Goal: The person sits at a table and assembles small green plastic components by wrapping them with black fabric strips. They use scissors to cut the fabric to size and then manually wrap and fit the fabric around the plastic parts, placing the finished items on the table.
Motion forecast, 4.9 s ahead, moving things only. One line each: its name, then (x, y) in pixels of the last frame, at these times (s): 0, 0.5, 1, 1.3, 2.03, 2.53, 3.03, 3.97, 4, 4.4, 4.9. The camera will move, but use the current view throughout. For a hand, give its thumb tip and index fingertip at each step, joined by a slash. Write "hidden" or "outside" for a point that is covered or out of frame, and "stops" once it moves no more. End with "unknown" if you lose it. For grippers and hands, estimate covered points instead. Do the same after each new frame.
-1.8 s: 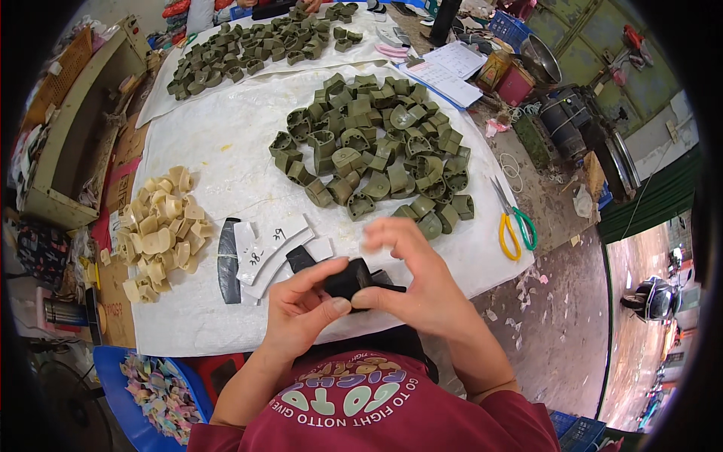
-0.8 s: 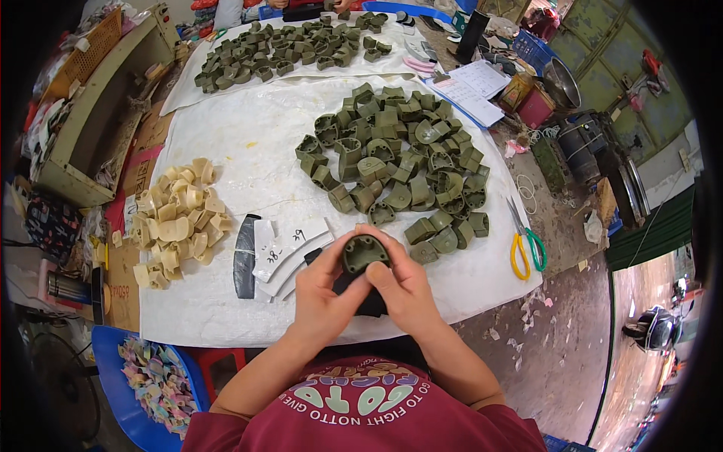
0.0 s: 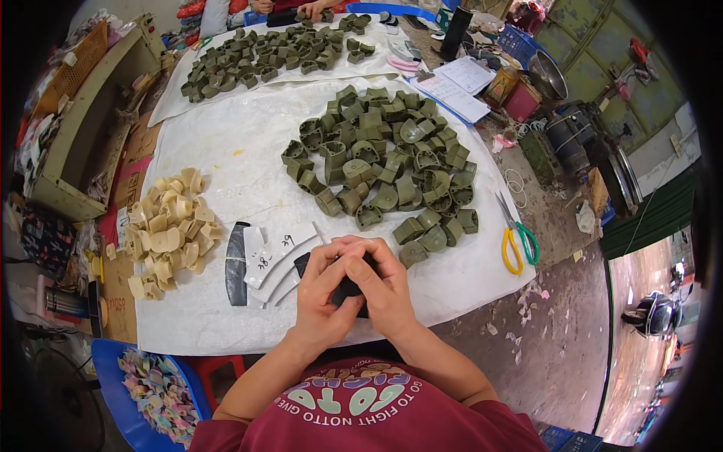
green plastic heel wrapped in black fabric: (352, 279) (349, 280) (341, 268) (347, 288) (347, 259) (345, 276) (340, 275) (190, 306) stops
pile of beige plastic heels: (169, 232) (169, 232) (169, 232) (169, 232) (169, 232) (169, 232) (169, 232) (169, 232) (169, 232) (171, 226) (172, 216)
stack of black fabric strips: (303, 263) (303, 263) (303, 263) (303, 263) (303, 263) (303, 263) (303, 263) (303, 263) (303, 263) (303, 263) (281, 290)
left hand: (359, 294)/(362, 251) (365, 299)/(349, 269) (338, 283)/(327, 250) (336, 294)/(334, 257) (357, 293)/(336, 233) (325, 275)/(326, 224) (333, 277)/(310, 220) (175, 293)/(166, 287) (173, 293)/(157, 287) (167, 262)/(134, 245) (140, 214)/(112, 205)
right hand: (357, 258)/(346, 254) (367, 254)/(340, 254) (350, 284)/(355, 229) (365, 265)/(340, 254) (361, 241)/(347, 225) (329, 307)/(318, 246) (349, 257)/(330, 248) (346, 283)/(344, 259) (350, 283)/(348, 260) (362, 282)/(359, 264) (351, 292)/(351, 279)

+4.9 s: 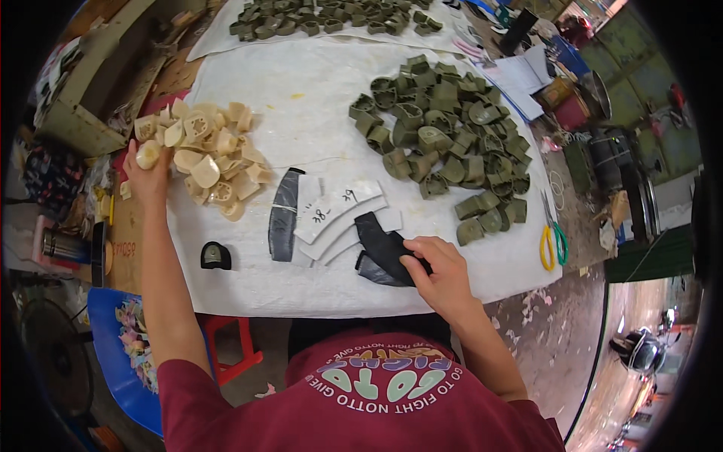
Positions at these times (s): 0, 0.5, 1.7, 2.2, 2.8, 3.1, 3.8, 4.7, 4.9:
stack of black fabric strips: (386, 246) (389, 246) (422, 253) (407, 251) (408, 249) (405, 250) (391, 257) stops
black fabric strip: hidden hidden (411, 248) (408, 236) (411, 234) (407, 233) (215, 213) (504, 277) (477, 247)
green plastic heel block: (470, 207) (470, 207) (470, 207) (470, 207) (470, 207) (470, 207) (470, 207) (449, 185) (451, 221)
left hand: (168, 150)/(136, 137) (159, 157)/(132, 125) (402, 256)/(398, 255) (405, 252)/(404, 254) (406, 253)/(407, 255) (403, 252)/(405, 254) (196, 222)/(203, 194) (452, 203)/(452, 184) (452, 240)/(453, 211)
right hand: (408, 261)/(410, 247) (398, 262)/(407, 233) (427, 270)/(429, 266) (415, 253)/(412, 251) (417, 252)/(414, 249) (415, 256)/(412, 252) (422, 268)/(430, 269) (503, 269)/(501, 262) (480, 244)/(475, 236)

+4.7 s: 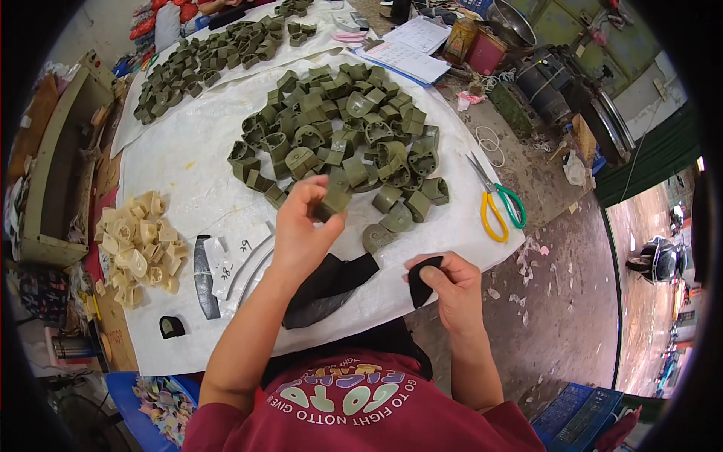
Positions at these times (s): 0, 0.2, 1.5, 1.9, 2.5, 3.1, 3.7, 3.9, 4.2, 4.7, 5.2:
black fabric strip: (423, 279) (361, 264) (461, 258) (520, 288) (528, 300) (500, 248) (329, 280) (324, 296) (351, 273) (308, 281) (311, 284)
green plastic heel block: (332, 200) (327, 244) (355, 212) stops
green plastic heel block: hidden hidden hidden hidden hidden hidden (280, 258) (275, 265) (284, 269) (284, 277) (279, 279)
left hand: (343, 217)/(332, 199) (332, 264)/(325, 234) (396, 339)/(394, 270) (427, 318)/(451, 290) (453, 338)/(486, 304) (362, 182)/(345, 156) (264, 242)/(274, 224) (264, 261)/(276, 239) (257, 272)/(269, 231) stops
right hand: (418, 271)/(414, 263) (362, 259)/(356, 252) (471, 255)/(470, 249) (523, 281)/(522, 277) (533, 291)/(532, 288) (502, 248)/(502, 240) (319, 286)/(317, 273) (309, 295)/(301, 288) (344, 271)/(325, 254) (310, 281)/(288, 233) (310, 288)/(289, 242)

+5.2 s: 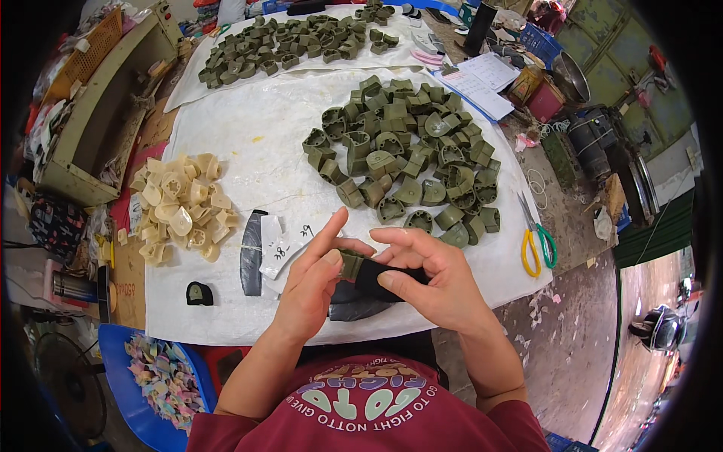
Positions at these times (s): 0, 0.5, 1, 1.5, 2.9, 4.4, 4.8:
black fabric strip: (384, 278) (385, 274) (396, 259) (406, 261) (430, 266) (420, 269) (415, 279)
green plastic heel block: (354, 268) (346, 267) (372, 274) (344, 269) (378, 279) (380, 282) (384, 291)
left hand: (339, 254)/(343, 217) (361, 275)/(353, 219) (385, 299)/(331, 212) (363, 287)/(314, 211) (387, 307)/(337, 223) (387, 302)/(377, 268) (386, 319)/(389, 278)
right hand: (385, 281)/(375, 235) (384, 280)/(377, 235) (408, 289)/(390, 249) (435, 249)/(409, 243) (410, 274)/(410, 259) (401, 285)/(403, 265) (409, 280)/(406, 255)

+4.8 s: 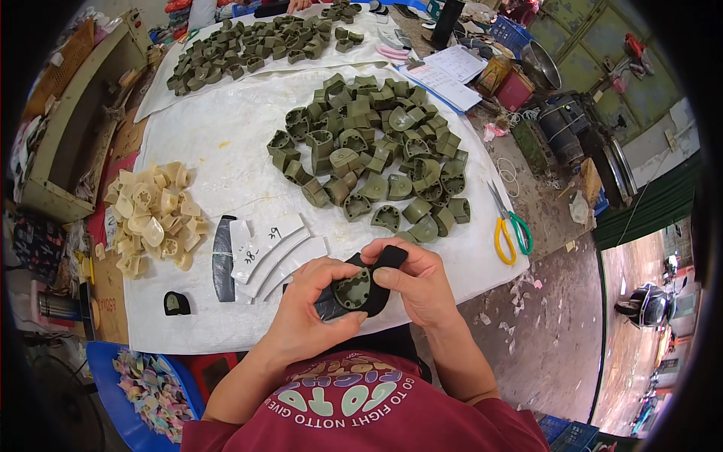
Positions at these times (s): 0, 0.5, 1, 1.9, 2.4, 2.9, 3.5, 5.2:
black fabric strip: (383, 275) (379, 284) (361, 283) (387, 288) (405, 282) (402, 286) (418, 298) (394, 296)
green plastic heel block: (352, 288) (357, 285) (353, 286) (383, 290) (403, 284) (400, 288) (415, 299) (394, 304)
scissors with yellow and green handles: (506, 221) (506, 221) (506, 221) (507, 222) (505, 222) (541, 221) (465, 337) (495, 243)
left hand: (358, 316)/(357, 276) (358, 314)/(359, 265) (355, 308)/(365, 260) (389, 310)/(391, 279) (401, 284)/(406, 279) (401, 284)/(409, 280) (421, 297)/(426, 297) (394, 329)/(397, 261)
right hand: (377, 276)/(373, 251) (379, 294)/(381, 276) (367, 307)/(374, 293) (517, 247)/(521, 228) (511, 244)/(516, 216) (532, 238)/(536, 223) (455, 371)/(451, 336) (437, 312)/(445, 288)

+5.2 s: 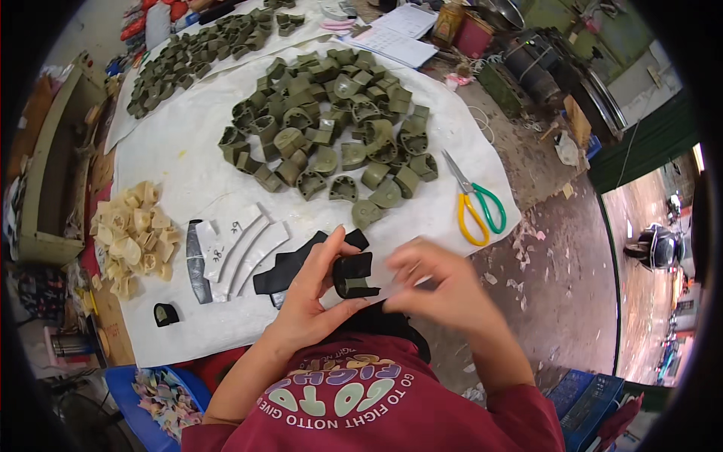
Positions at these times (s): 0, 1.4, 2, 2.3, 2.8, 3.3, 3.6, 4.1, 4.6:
black fabric strip: (354, 271) (328, 280) (330, 252) (308, 254) (316, 259) (320, 266) (321, 265) (315, 263) (307, 272)
green plastic heel block: (355, 280) (329, 285) (331, 254) (323, 248) (325, 254) (331, 260) (328, 261) (328, 257) (324, 268)
left hand: (362, 307)/(349, 233) (321, 299)/(316, 242) (306, 254)/(289, 207) (341, 272)/(312, 213) (328, 276)/(313, 216) (329, 278)/(315, 225) (333, 278)/(314, 222) (334, 279)/(313, 220) (327, 297)/(313, 231)
right hand: (409, 283)/(413, 255) (338, 291)/(328, 255) (336, 259)/(334, 223) (334, 252)/(325, 221) (321, 254)/(314, 234) (337, 244)/(318, 237) (320, 262)/(317, 231) (322, 260)/(312, 229) (329, 277)/(308, 237)

